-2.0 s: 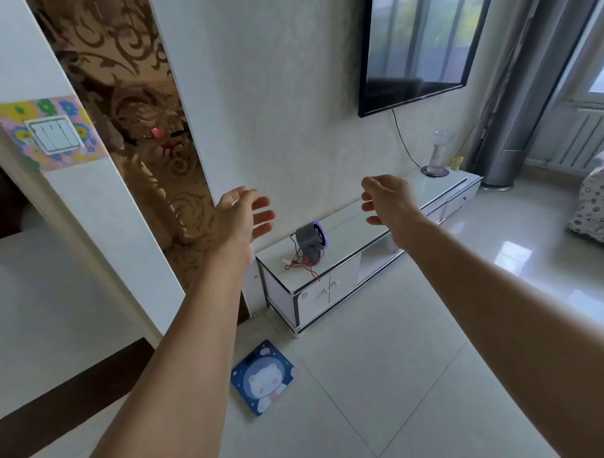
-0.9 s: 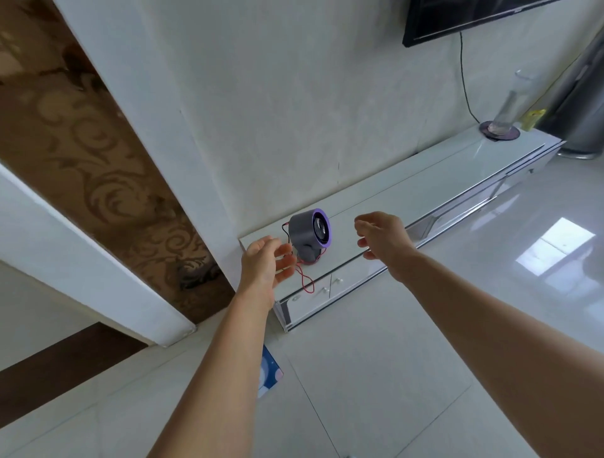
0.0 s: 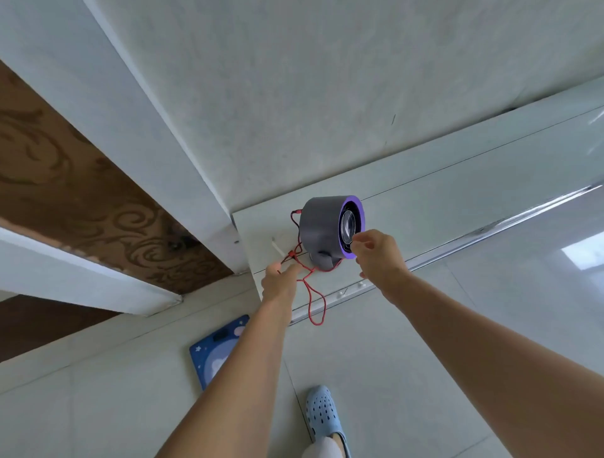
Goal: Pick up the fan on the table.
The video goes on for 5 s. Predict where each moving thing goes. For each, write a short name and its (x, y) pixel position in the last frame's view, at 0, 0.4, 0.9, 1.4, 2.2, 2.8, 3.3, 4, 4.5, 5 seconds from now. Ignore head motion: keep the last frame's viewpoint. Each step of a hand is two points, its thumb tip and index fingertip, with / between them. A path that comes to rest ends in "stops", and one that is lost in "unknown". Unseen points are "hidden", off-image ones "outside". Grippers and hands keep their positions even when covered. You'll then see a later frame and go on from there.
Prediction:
gray desk fan with purple rim: (330, 229) (330, 229) (330, 229) (331, 229) (330, 229) (320, 224) (315, 220) (306, 183) (321, 90) outside
red power cord with white plug: (293, 258) (293, 258) (293, 258) (298, 267) (299, 269) (294, 270) (290, 273) (272, 251) (257, 201) (220, 93)
left hand: (297, 265)/(280, 264) (303, 254)/(277, 270) (317, 270)/(314, 273) (321, 271)/(315, 267) (336, 260)/(319, 266) (321, 260)/(322, 265) (316, 264)/(310, 256) (311, 240)/(301, 233) (308, 186)/(301, 180) (328, 21)/(308, 32)
right hand: (362, 248)/(360, 249) (374, 230)/(370, 224) (384, 221)/(377, 217) (369, 227)/(363, 217) (352, 220)/(350, 223) (345, 216)/(335, 215) (349, 226)/(332, 216) (359, 196)/(334, 181) (392, 137)/(364, 109) outside

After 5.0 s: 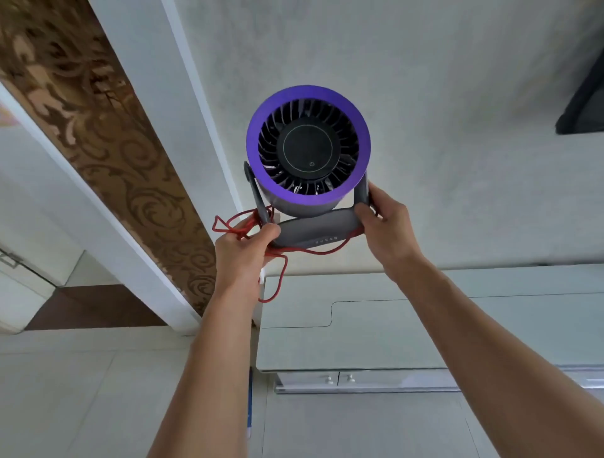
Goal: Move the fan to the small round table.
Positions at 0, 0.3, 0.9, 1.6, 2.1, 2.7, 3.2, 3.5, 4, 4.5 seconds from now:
gray desk fan with purple rim: (309, 159) (322, 104) (379, 23) outside hidden hidden hidden hidden hidden hidden
red power cord with white plug: (245, 229) (242, 187) (260, 123) (384, 160) hidden hidden hidden hidden hidden hidden
left hand: (278, 223)/(272, 224) (283, 184)/(274, 183) (308, 129)/(301, 116) (455, 192)/(445, 166) unknown
right hand: (364, 208)/(347, 185) (382, 170)/(368, 136) (442, 127)/(432, 87) outside unknown

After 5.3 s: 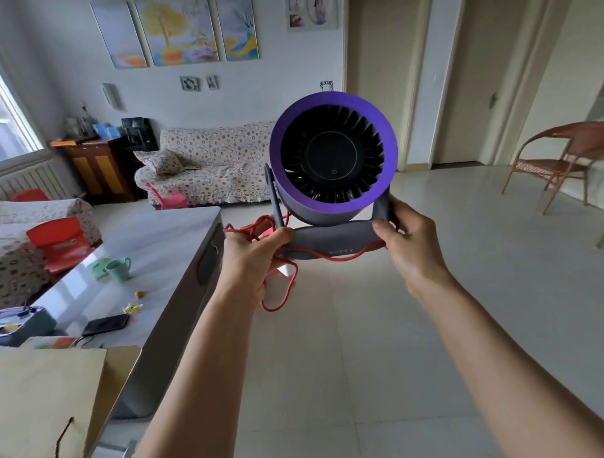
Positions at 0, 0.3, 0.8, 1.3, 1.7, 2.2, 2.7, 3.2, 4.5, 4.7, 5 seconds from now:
gray desk fan with purple rim: (332, 166) (331, 130) (344, 120) (368, 108) (364, 107) (348, 99) (346, 98) (348, 95) (334, 94) stops
red power cord with white plug: (259, 229) (275, 177) (306, 154) (338, 135) (339, 129) (327, 115) (328, 113) (332, 108) (324, 102) stops
left hand: (293, 234)/(284, 232) (299, 181)/(294, 178) (322, 158)/(316, 156) (351, 138)/(347, 136) (350, 131)/(347, 130) (336, 119)/(334, 117) (336, 115)/(333, 114) (340, 109)/(337, 109) (328, 105)/(327, 103) stops
right hand: (377, 220)/(370, 192) (362, 171)/(357, 153) (369, 151)/(367, 138) (388, 129)/(385, 120) (380, 125)/(377, 118) (360, 114)/(359, 108) (356, 111)/(355, 107) (357, 105)/(355, 104) (342, 102)/(341, 99) stops

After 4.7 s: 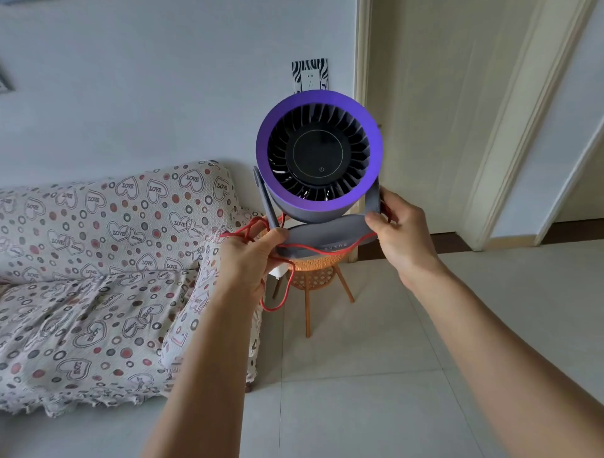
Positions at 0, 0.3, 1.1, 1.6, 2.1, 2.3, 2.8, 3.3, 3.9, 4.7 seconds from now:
gray desk fan with purple rim: (319, 164) (323, 136) (303, 120) (306, 142) (315, 176) (318, 184) (320, 195) (316, 210) (313, 218) (309, 227)
red power cord with white plug: (253, 229) (275, 183) (272, 141) (281, 156) (292, 188) (295, 195) (297, 202) (295, 217) (291, 220) (287, 225)
left hand: (287, 237)/(277, 238) (300, 189)/(293, 187) (286, 150)/(279, 147) (293, 166)/(289, 161) (302, 195)/(301, 195) (305, 202)/(303, 201) (306, 211)/(304, 206) (304, 227)/(303, 225) (300, 231)/(299, 229) (292, 237)/(291, 233)
right hand: (368, 211)/(361, 189) (359, 170)/(354, 155) (322, 138)/(322, 131) (321, 154)/(320, 149) (327, 186)/(328, 181) (328, 194)/(330, 190) (329, 205)/(332, 200) (327, 222)/(327, 211) (321, 227)/(324, 225) (317, 238)/(321, 234)

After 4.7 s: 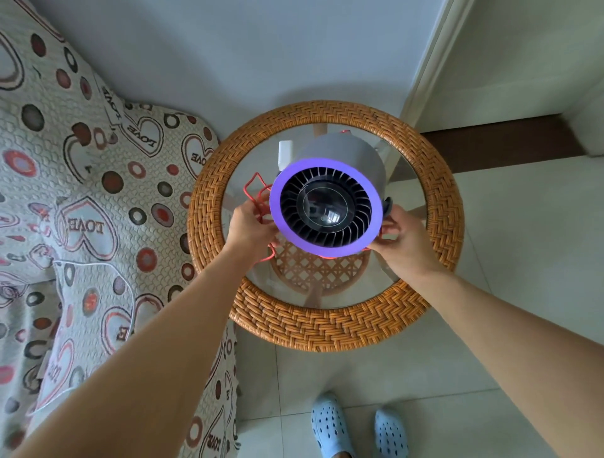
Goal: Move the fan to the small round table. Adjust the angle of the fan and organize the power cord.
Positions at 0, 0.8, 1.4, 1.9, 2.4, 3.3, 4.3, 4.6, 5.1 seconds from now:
gray desk fan with purple rim: (328, 195) (324, 195) (325, 201) (322, 208) (321, 211) (323, 216) stops
red power cord with white plug: (261, 195) (249, 207) stops
left hand: (279, 226)/(275, 206) (354, 286)/(336, 257) (360, 289)/(342, 248) (339, 302)/(333, 260) (325, 309)/(321, 266) (320, 304)/(284, 265) (320, 319)/(302, 263) (319, 322)/(302, 263) (329, 314)/(306, 262)
right hand: (355, 238)/(368, 222) (361, 242)/(365, 221) (358, 249)/(369, 232) (342, 266)/(359, 247) (329, 272)/(350, 261) stops

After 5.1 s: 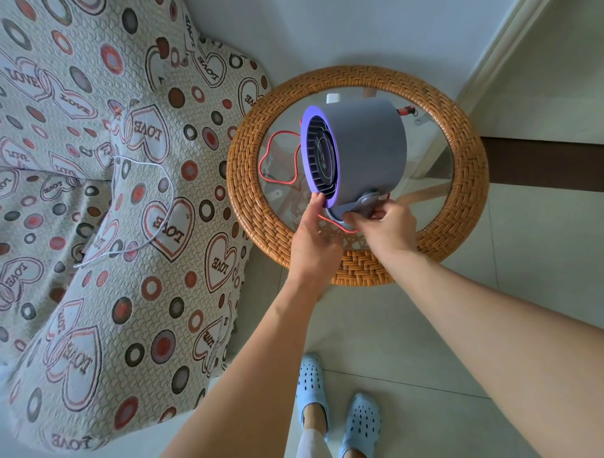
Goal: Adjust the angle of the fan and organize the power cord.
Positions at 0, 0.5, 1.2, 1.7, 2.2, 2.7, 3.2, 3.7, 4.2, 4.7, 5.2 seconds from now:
red power cord with white plug: (283, 149) (283, 149) (283, 149) (283, 149) (283, 149) (323, 148) (314, 103) (295, 91) (274, 82) (273, 90) (275, 16)
left hand: (334, 243)/(325, 196) (339, 224)/(318, 193) (322, 148)/(284, 116) (286, 76)/(284, 64) (304, 114)/(300, 120) (304, 128)/(307, 133) (294, 105)/(288, 106) (264, 95)/(253, 98) (258, 41)/(249, 63) (243, 40)/(242, 40) outside
right hand: (345, 211)/(362, 209) (373, 224)/(378, 211) (425, 140)/(413, 145) (402, 55)/(389, 60) (338, 93)/(332, 82) (331, 112)/(333, 99) (323, 61)/(325, 48) (303, 48)/(311, 22) (262, 56)/(261, 41) (222, 19)/(235, 56) outside

